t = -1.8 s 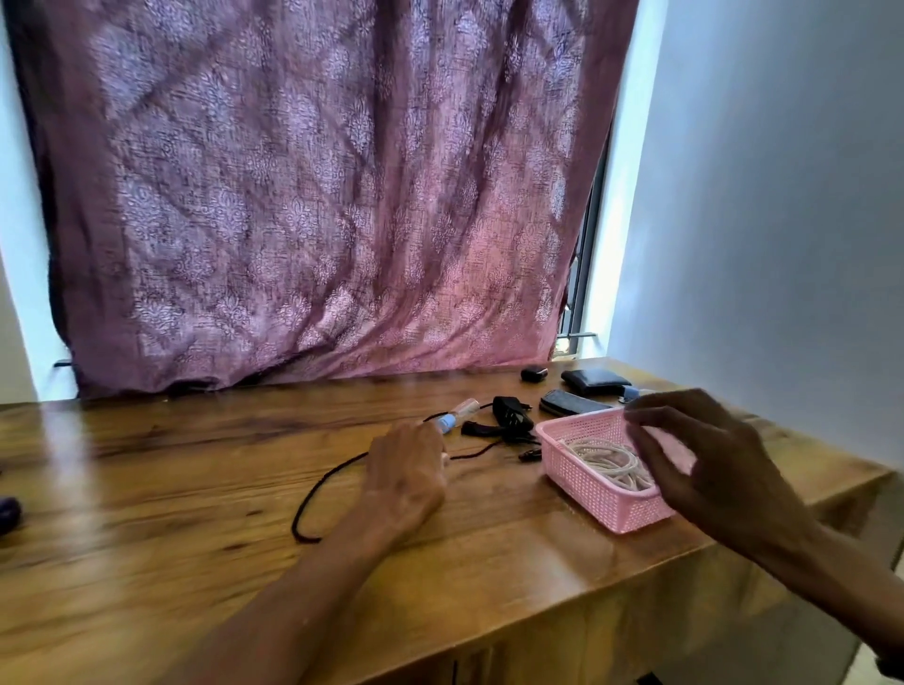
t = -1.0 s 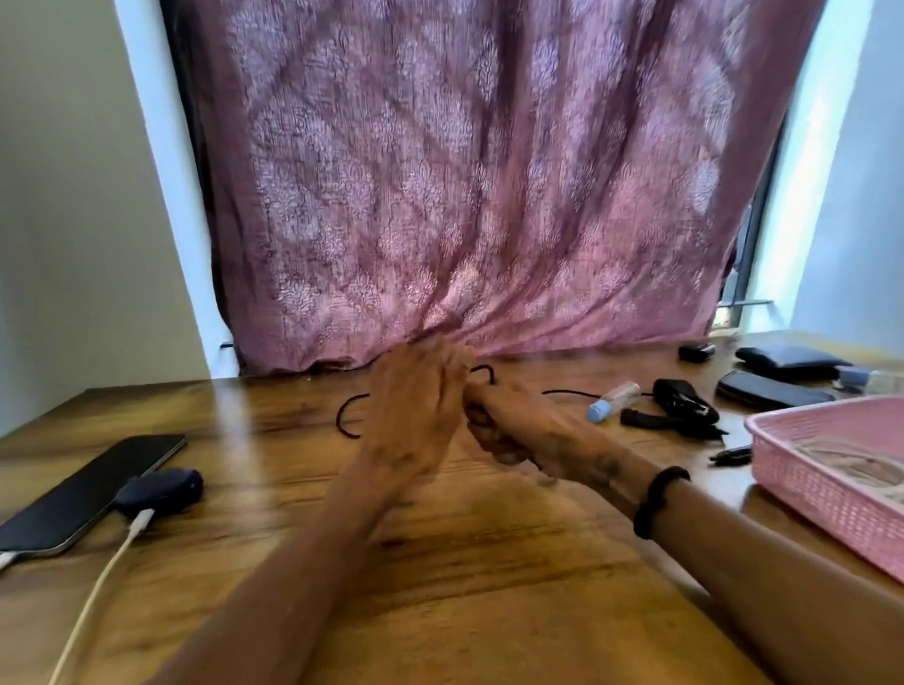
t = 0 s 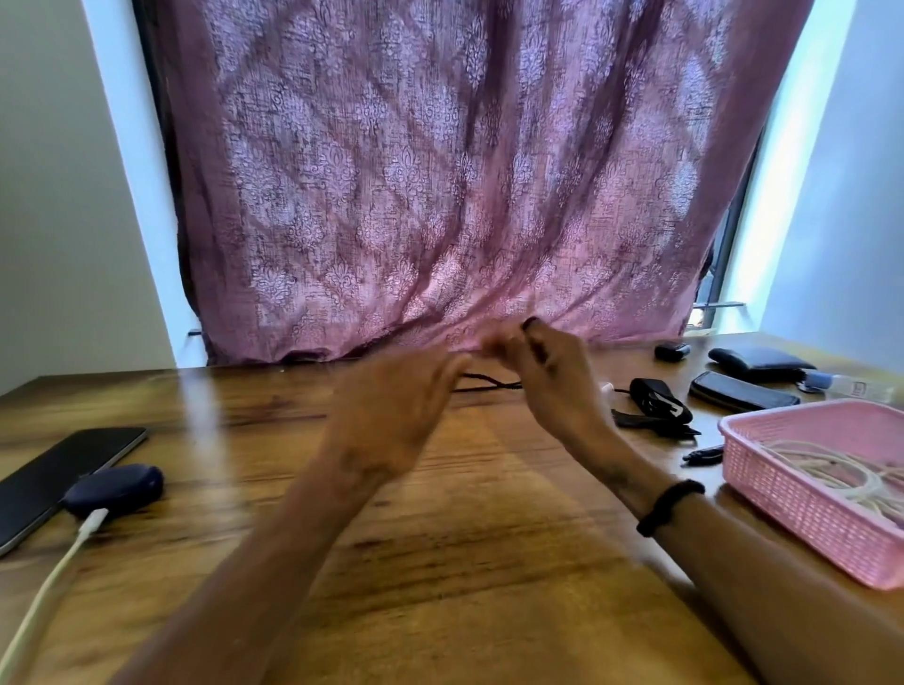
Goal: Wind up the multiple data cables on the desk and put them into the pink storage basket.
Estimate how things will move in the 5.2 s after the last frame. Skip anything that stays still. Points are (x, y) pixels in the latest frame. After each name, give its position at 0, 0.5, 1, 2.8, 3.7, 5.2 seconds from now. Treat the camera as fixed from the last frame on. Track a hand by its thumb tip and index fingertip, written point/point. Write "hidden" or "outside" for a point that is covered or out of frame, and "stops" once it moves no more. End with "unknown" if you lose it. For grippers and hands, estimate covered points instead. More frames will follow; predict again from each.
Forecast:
black data cable: (483, 380) (509, 344) (454, 356) (510, 391) (872, 324) outside
left hand: (465, 354)/(439, 382) (494, 381)/(478, 397) (440, 350)/(429, 352) (493, 326)/(482, 367) (703, 354)/(732, 386) (849, 458)/(761, 452)
right hand: (506, 329)/(489, 348) (540, 286)/(504, 293) (465, 322)/(453, 349) (501, 352)/(515, 378) (810, 247)/(801, 311) outside

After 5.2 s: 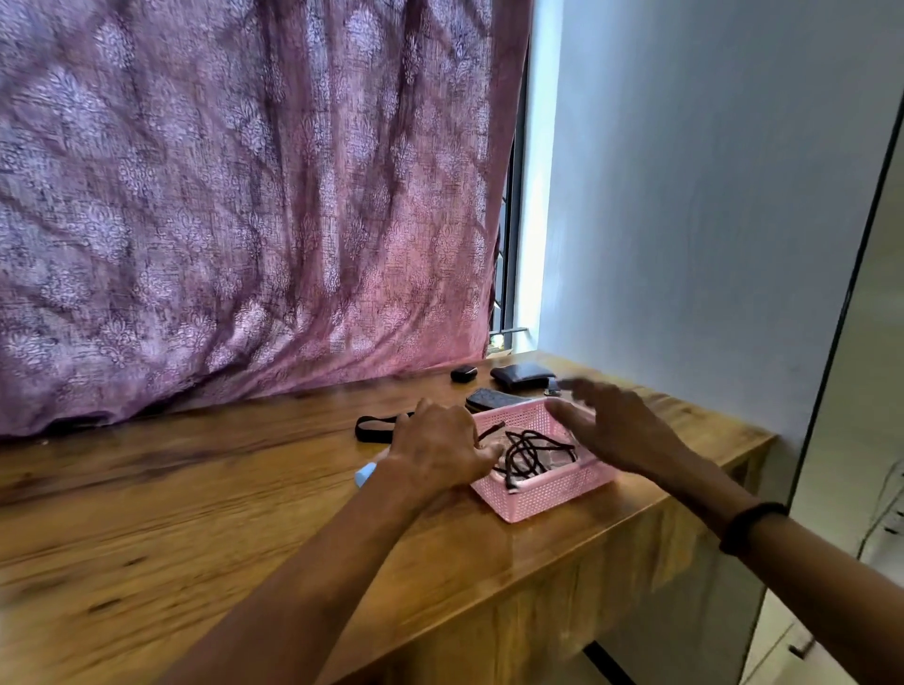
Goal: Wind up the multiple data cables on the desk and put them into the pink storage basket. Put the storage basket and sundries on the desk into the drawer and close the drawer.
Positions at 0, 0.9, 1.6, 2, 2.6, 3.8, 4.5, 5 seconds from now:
black data cable: (525, 452) (508, 468) (566, 490) stops
pink storage basket: (544, 463) (544, 463) (544, 463) (544, 463) (544, 463) (544, 463) (563, 487) (655, 647)
wooden desk drawer: (593, 586) (593, 586) (593, 586) (601, 594) (659, 658) outside stops
left hand: (509, 442)/(471, 448) (497, 451)/(476, 439) (556, 531)/(538, 533) (585, 659)/(572, 617) (621, 652)/(607, 593) (568, 425)/(557, 431) (473, 464)/(457, 448) (547, 648)/(526, 638)
right hand: (545, 403)/(551, 388) (503, 453)/(490, 459) (661, 509)/(656, 504) (609, 582)/(586, 594) (667, 641)/(655, 639) (636, 427)/(634, 416) (629, 455)/(630, 454) (728, 585)/(731, 585)

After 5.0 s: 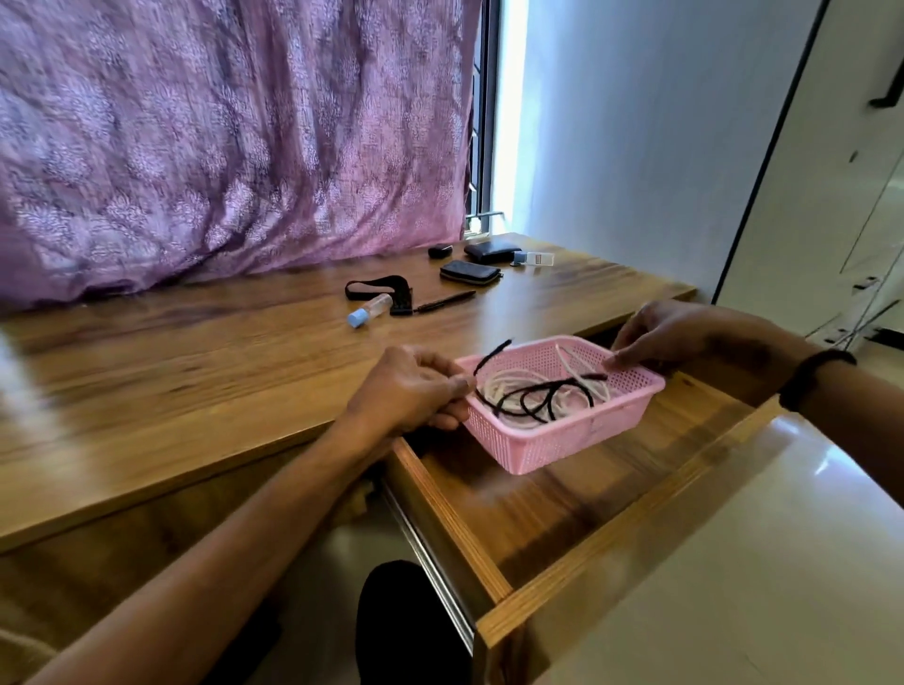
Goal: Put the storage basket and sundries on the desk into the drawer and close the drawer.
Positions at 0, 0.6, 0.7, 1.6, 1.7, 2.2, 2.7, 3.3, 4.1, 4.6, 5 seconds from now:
pink storage basket: (557, 403) (500, 430) (499, 427) (496, 392) stops
small clear bottle with blue cap: (370, 311) (370, 311) (370, 311) (369, 310) (373, 308) (422, 281) (430, 283) (426, 272) (582, 358) (506, 467) (489, 506)
small clear bottle with blue cap: (534, 258) (534, 258) (534, 258) (534, 258) (534, 258) (534, 258) (523, 253) (552, 289) (618, 373) (580, 471) (522, 495)
left hand: (475, 380)/(464, 380) (445, 437)/(433, 417) (436, 432)/(432, 411) (388, 312)/(354, 297) (386, 308)/(366, 301) (428, 287)/(427, 268) (442, 288)/(438, 268) (438, 279)/(430, 257) (584, 356)/(605, 343) (533, 475)/(535, 449) (502, 510)/(503, 475)
right hand: (609, 364)/(613, 366) (548, 395)/(550, 397) (545, 396)/(548, 398) (453, 308)/(452, 299) (457, 301)/(456, 293) (530, 270)/(529, 243) (522, 257)/(520, 244) (526, 259)/(538, 254) (610, 383)/(612, 364) (579, 487)/(560, 454) (512, 519)/(495, 478)

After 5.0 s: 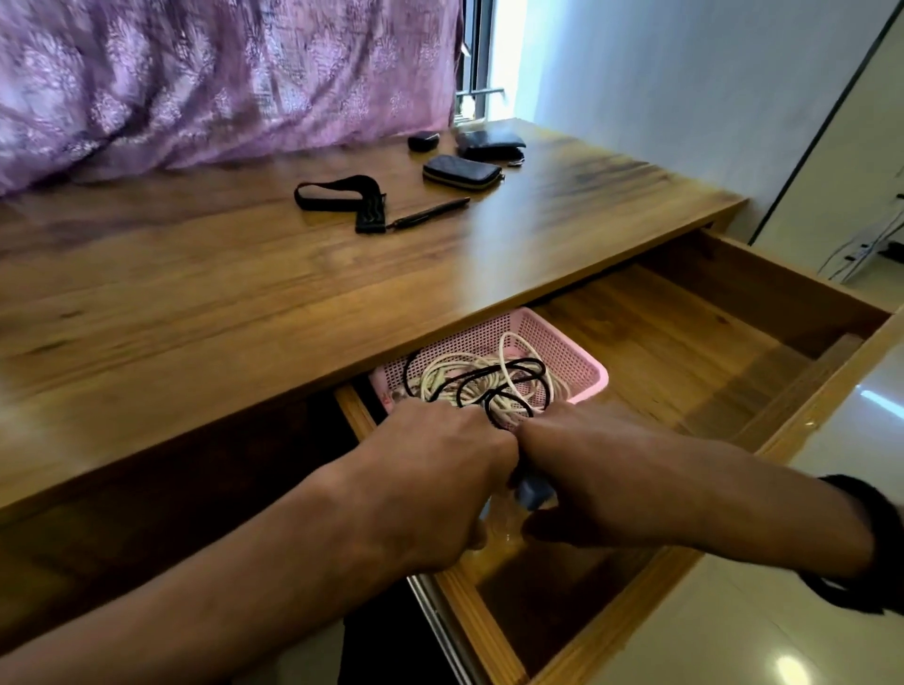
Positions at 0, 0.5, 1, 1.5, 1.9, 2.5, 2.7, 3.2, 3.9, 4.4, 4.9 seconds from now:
small clear bottle with blue cap: (487, 508) (476, 504) (512, 513) (447, 528) stops
small clear bottle with blue cap: (531, 494) (518, 500) (498, 521) (481, 539) hidden hidden hidden hidden hidden hidden hidden
patterned zip pouch: (462, 172) (462, 172) (462, 172) (462, 172) (462, 172) (462, 172) (468, 167) (482, 146) (502, 103) (629, 203) (633, 369)
black leather wallet: (490, 144) (490, 144) (490, 144) (490, 144) (490, 144) (490, 144) (486, 146) (500, 128) (574, 112) (723, 211) (689, 346)
left hand: (506, 524)/(507, 471) (514, 525)/(512, 460) (501, 508)/(503, 496) (475, 466)/(480, 453) (499, 257)/(482, 267) (497, 148)/(429, 147) (499, 157)/(422, 161) (486, 128)/(458, 98) (506, 83)/(480, 83) (628, 174)/(609, 149) (638, 319)/(635, 285)
right hand: (518, 534)/(495, 474) (516, 534)/(494, 461) (518, 544)/(519, 544) (484, 541)/(517, 548) (478, 308)/(521, 330) (532, 136)/(532, 160) (511, 112)/(540, 147) (480, 127)/(517, 127) (587, 94)/(601, 103) (736, 180)/(746, 165) (663, 313)/(657, 307)

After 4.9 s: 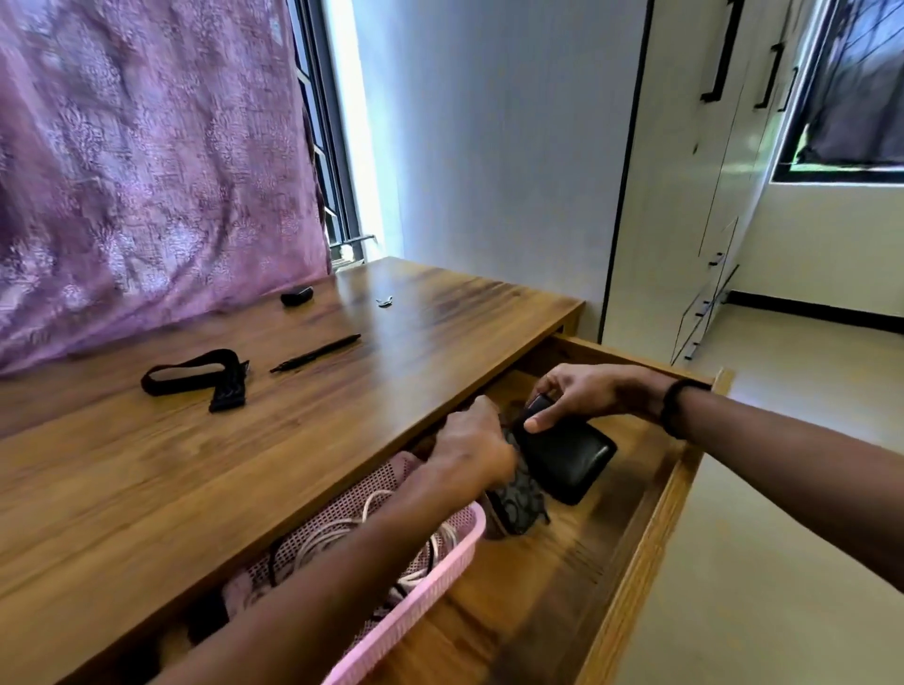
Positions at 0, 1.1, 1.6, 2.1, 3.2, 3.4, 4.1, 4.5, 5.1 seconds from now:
patterned zip pouch: (514, 494) hidden hidden hidden (479, 486) stops
black leather wallet: (565, 452) hidden hidden hidden (528, 445) stops
small black earbud case: (297, 295) (297, 295) (303, 291) (313, 291) (406, 360) (467, 421) (543, 528) (543, 536) (543, 536)
small silver keys: (384, 301) (384, 301) (384, 300) hidden (455, 368) (509, 419) (576, 511) stops
left hand: (504, 444)/(497, 408) (324, 312)/(305, 314) (321, 292)/(280, 297) (324, 293)/(301, 292) (408, 384)/(385, 340) (474, 460)/(451, 407) (554, 559)/(521, 540) (546, 508)/(517, 494) (245, 387)/(199, 370)
right hand: (530, 428)/(528, 420) (388, 317)/(399, 300) (360, 297)/(388, 300) (382, 296)/(389, 296) (448, 366)/(467, 340) (516, 422)/(530, 402) (574, 503)/(564, 489) (528, 440)/(520, 434) (351, 352)/(339, 327)

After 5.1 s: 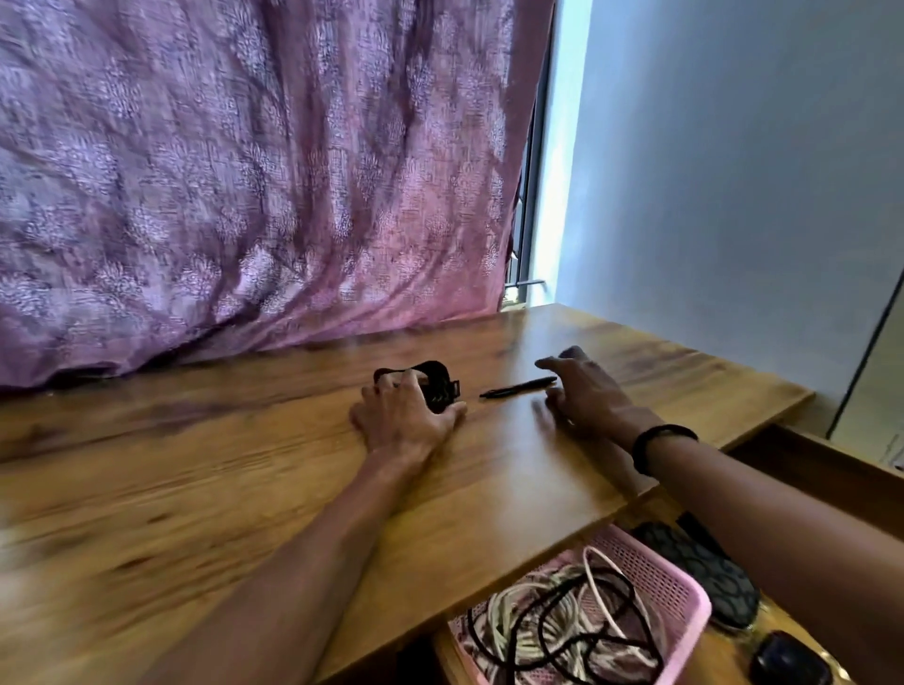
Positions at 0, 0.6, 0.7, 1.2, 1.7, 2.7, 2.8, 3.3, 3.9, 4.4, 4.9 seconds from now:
black pen: (518, 387) (605, 479) (673, 571) outside hidden hidden hidden hidden hidden hidden hidden
black elastic strap: (428, 384) (426, 383) (427, 383) (437, 395) (364, 390) (286, 387) (293, 385) (312, 363) (265, 378) (297, 374) (316, 352)
left hand: (468, 407)/(424, 382) (452, 411)/(436, 407) (454, 411)/(435, 412) (463, 421)/(446, 401) (363, 372)/(350, 389) (265, 364)/(276, 348) (274, 364)/(282, 348) (301, 348)/(307, 344) (211, 296)/(232, 304) (271, 329)/(269, 323) (301, 380)/(306, 373)
right hand: (552, 393)/(540, 367) (633, 492)/(624, 480) (709, 583)/(686, 562) outside (368, 375)/(357, 403) (280, 404)/(269, 412) (284, 382)/(267, 389) (344, 331)/(321, 315) (257, 381)/(253, 409) (283, 357)/(253, 351) (307, 344)/(293, 325)

